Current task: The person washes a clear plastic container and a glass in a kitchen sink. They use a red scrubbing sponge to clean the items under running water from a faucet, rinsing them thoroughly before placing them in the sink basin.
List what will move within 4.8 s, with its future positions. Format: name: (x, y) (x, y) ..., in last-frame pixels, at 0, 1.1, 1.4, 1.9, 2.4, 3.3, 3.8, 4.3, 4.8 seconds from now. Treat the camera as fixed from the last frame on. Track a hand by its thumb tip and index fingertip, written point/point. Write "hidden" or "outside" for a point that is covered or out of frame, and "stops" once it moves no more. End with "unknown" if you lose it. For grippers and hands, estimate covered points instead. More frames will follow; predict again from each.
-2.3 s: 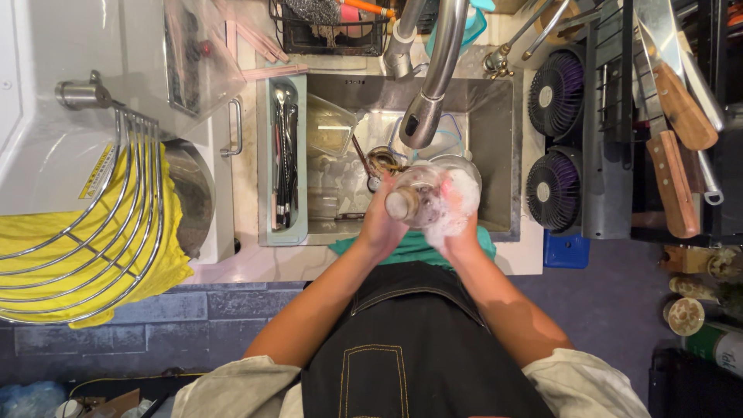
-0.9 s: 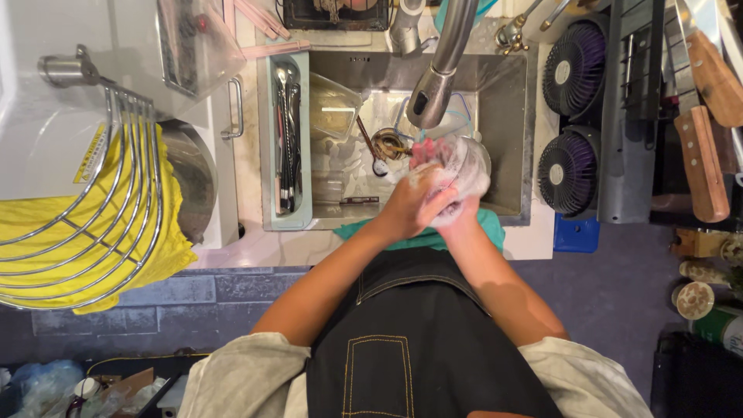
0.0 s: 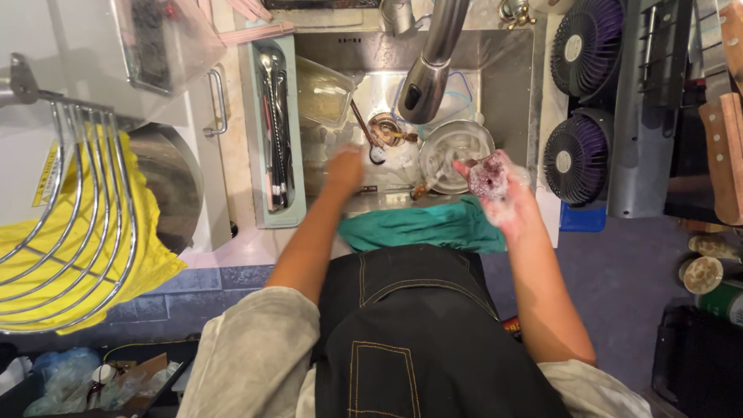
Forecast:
red scrubbing sponge: (489, 178) (435, 163) (399, 187) (408, 186) (416, 204) (407, 205) (429, 194) (455, 199) (422, 208)
clear plastic measuring cup: hidden (355, 187) (403, 187) (392, 180) (424, 207) (404, 204) (405, 198) (405, 203) (417, 211)
clear domed shaker lid: (341, 157) (329, 168) (323, 173) stops
left hand: (357, 161)/(358, 156) (371, 196)/(377, 142) (401, 188)/(386, 150) (371, 160)/(371, 147) (414, 211)/(406, 169) (391, 225)/(414, 170) (406, 219)/(412, 163) (392, 233)/(408, 154) (416, 236)/(426, 180)
right hand: (501, 156)/(492, 151) (446, 155)/(438, 151) (410, 173)/(390, 166) (444, 196)/(421, 179) (407, 218)/(395, 195) (422, 215)/(402, 210) (424, 181)/(426, 175) (470, 193)/(445, 183) (435, 219)/(427, 201)

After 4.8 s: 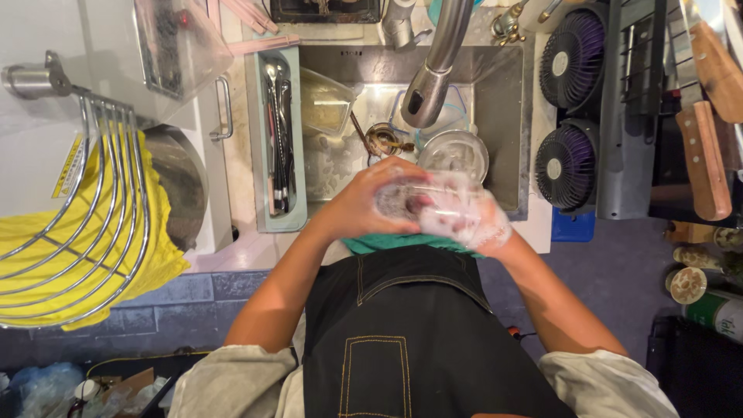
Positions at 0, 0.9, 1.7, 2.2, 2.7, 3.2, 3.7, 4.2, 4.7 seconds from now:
red scrubbing sponge: (423, 204) (413, 209) (410, 189) (398, 204) (366, 25) (358, 20) stops
clear plastic measuring cup: (420, 202) (410, 208) (383, 214) (372, 174) (330, 173) (326, 174) stops
left hand: (416, 232)/(426, 178) (405, 224)/(408, 181) (381, 241)/(380, 195) (379, 207)/(353, 168) (334, 201)/(298, 166) (323, 196)/(298, 165) (317, 195)/(292, 167) stops
right hand: (433, 219)/(425, 201) (407, 232)/(397, 220) (403, 190)/(391, 180) (412, 160)/(392, 168) (386, 36)/(382, 32) (410, 78)/(413, 55) (384, 102)/(389, 112) (417, 90)/(408, 107) (442, 105)/(445, 77)

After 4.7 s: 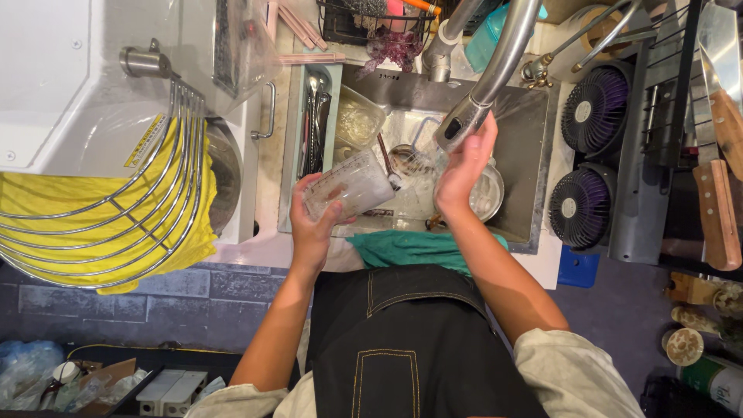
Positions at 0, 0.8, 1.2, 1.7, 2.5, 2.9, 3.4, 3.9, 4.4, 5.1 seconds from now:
clear plastic measuring cup: (349, 188) (355, 191) (352, 185) (357, 185) (421, 179) (432, 167) (428, 169) (432, 170) (432, 178) (476, 168)
left hand: (339, 202)/(320, 176) (347, 205)/(329, 177) (344, 198)/(327, 174) (350, 196)/(333, 172) (427, 181)/(426, 149) (431, 168)/(439, 146) (427, 164)/(431, 146) (430, 183)/(441, 165) (426, 193)/(419, 179) (491, 152)/(481, 130)
right hand: (475, 137)/(479, 112) (420, 107)/(425, 130) (435, 108)/(434, 135) (451, 107)/(420, 95) (404, 125)/(395, 121) (425, 137)/(419, 132) (423, 134)/(418, 128) (422, 132)/(416, 133) (435, 123)/(432, 141) (508, 171)/(479, 157)

